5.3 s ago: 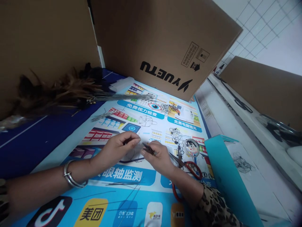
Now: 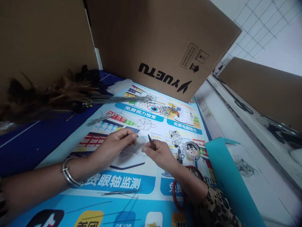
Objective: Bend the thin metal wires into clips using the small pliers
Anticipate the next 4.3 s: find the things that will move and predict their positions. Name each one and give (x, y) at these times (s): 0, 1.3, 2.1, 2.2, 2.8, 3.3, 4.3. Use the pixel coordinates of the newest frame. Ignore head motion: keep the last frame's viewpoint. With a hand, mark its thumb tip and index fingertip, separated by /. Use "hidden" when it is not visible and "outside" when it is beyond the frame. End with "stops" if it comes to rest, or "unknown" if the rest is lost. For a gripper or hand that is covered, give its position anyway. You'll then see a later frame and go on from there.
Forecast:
small needle-nose pliers: (152, 145) (143, 140) (143, 133) (142, 133) (144, 134) (151, 139) (148, 146)
thin looped metal wire: (136, 146) (127, 143) (127, 149) (127, 149) (128, 149) (133, 154) (127, 159)
left hand: (138, 135)/(135, 141) (128, 131)/(125, 136) (131, 138)/(126, 143) (131, 138)/(126, 143) (131, 138)/(127, 143) (134, 146)/(133, 149) (130, 150)/(128, 156)
right hand: (144, 148)/(144, 151) (152, 138)/(151, 141) (150, 130)/(151, 132) (148, 129)/(149, 131) (151, 132)/(152, 135) (152, 140)/(155, 141) (141, 150)/(147, 153)

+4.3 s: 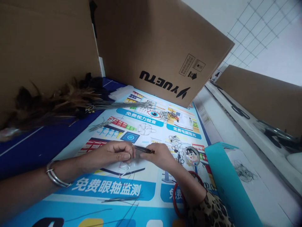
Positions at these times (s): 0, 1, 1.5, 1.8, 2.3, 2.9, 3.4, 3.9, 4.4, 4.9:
thin looped metal wire: (127, 165) (125, 166) (125, 165) (127, 159) (129, 159) (130, 159) (130, 157) (129, 157) (130, 157) (130, 155)
left hand: (131, 155)/(129, 162) (127, 159)/(125, 165) (129, 156)/(127, 164) (132, 146)/(128, 151) (135, 147)/(128, 154) (135, 146)/(127, 154) (134, 144)/(126, 153) (134, 147)/(132, 152) (132, 147)/(130, 152) (131, 146)/(129, 150)
right hand: (141, 155)/(147, 158) (140, 159)/(153, 160) (140, 158)/(151, 160) (146, 149)/(151, 151) (152, 145)/(152, 146) (153, 144)/(153, 145) (152, 147)/(152, 148) (149, 147)/(150, 148) (147, 150)/(149, 152) (144, 148)/(148, 150)

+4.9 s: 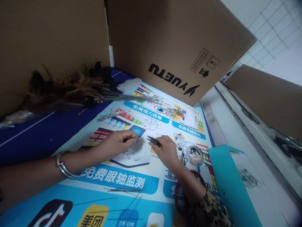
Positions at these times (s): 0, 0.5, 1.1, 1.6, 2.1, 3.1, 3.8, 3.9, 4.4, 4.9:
small needle-nose pliers: (156, 142) (156, 146) (147, 150) (149, 149) (149, 149) (154, 147) (154, 153) (155, 152) (152, 149) (151, 150)
thin looped metal wire: (136, 148) (137, 147) (137, 158) (137, 158) (137, 157) (140, 152) (136, 156) stops
left hand: (138, 140)/(135, 144) (136, 138)/(134, 142) (141, 150)/(142, 153) (139, 150)/(140, 151) (141, 150)/(141, 152) (138, 149)/(135, 152) (138, 147)/(136, 150) (137, 147)/(136, 151) (140, 147)/(136, 152) (140, 148)/(134, 152)
right hand: (150, 143)/(153, 145) (156, 147)/(158, 148) (146, 151)/(144, 146) (145, 152)/(143, 146) (146, 152)/(146, 151) (148, 149)/(148, 144) (157, 155)/(158, 155) (156, 154)/(159, 154) (156, 151)/(157, 147) (156, 150)/(157, 151)

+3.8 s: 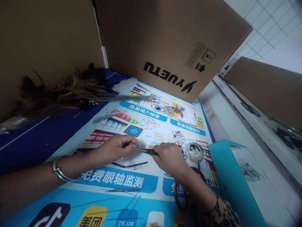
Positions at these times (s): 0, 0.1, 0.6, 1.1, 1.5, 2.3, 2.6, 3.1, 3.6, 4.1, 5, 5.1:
small needle-nose pliers: (152, 152) (153, 151) (151, 149) (149, 149) (149, 150) (149, 151) (149, 152) (149, 153) (149, 153) (151, 151) (157, 145) (157, 145)
right hand: (155, 153)/(157, 154) (154, 153)/(157, 153) (154, 150)/(155, 146) (154, 149)/(155, 150) (152, 152)/(155, 151) (148, 153)/(154, 154) (146, 154)/(154, 154) (145, 156)/(154, 156) (145, 156)/(154, 156) (146, 155)/(154, 156) (148, 147)/(154, 149) (150, 147)/(151, 146)

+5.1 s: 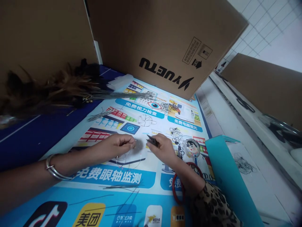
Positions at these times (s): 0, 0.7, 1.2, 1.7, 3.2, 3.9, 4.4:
small needle-nose pliers: (154, 142) (153, 143) (150, 145) (153, 142) (153, 145) (147, 148) (147, 148)
thin looped metal wire: (129, 154) (133, 153) (133, 150) (136, 153) (131, 153) (129, 155) (129, 155)
right hand: (147, 144)/(149, 142) (145, 146)/(149, 150) (144, 149)/(150, 154) (146, 148)/(147, 149) (147, 147)/(151, 148) (146, 151)/(151, 149) (144, 152)/(150, 151)

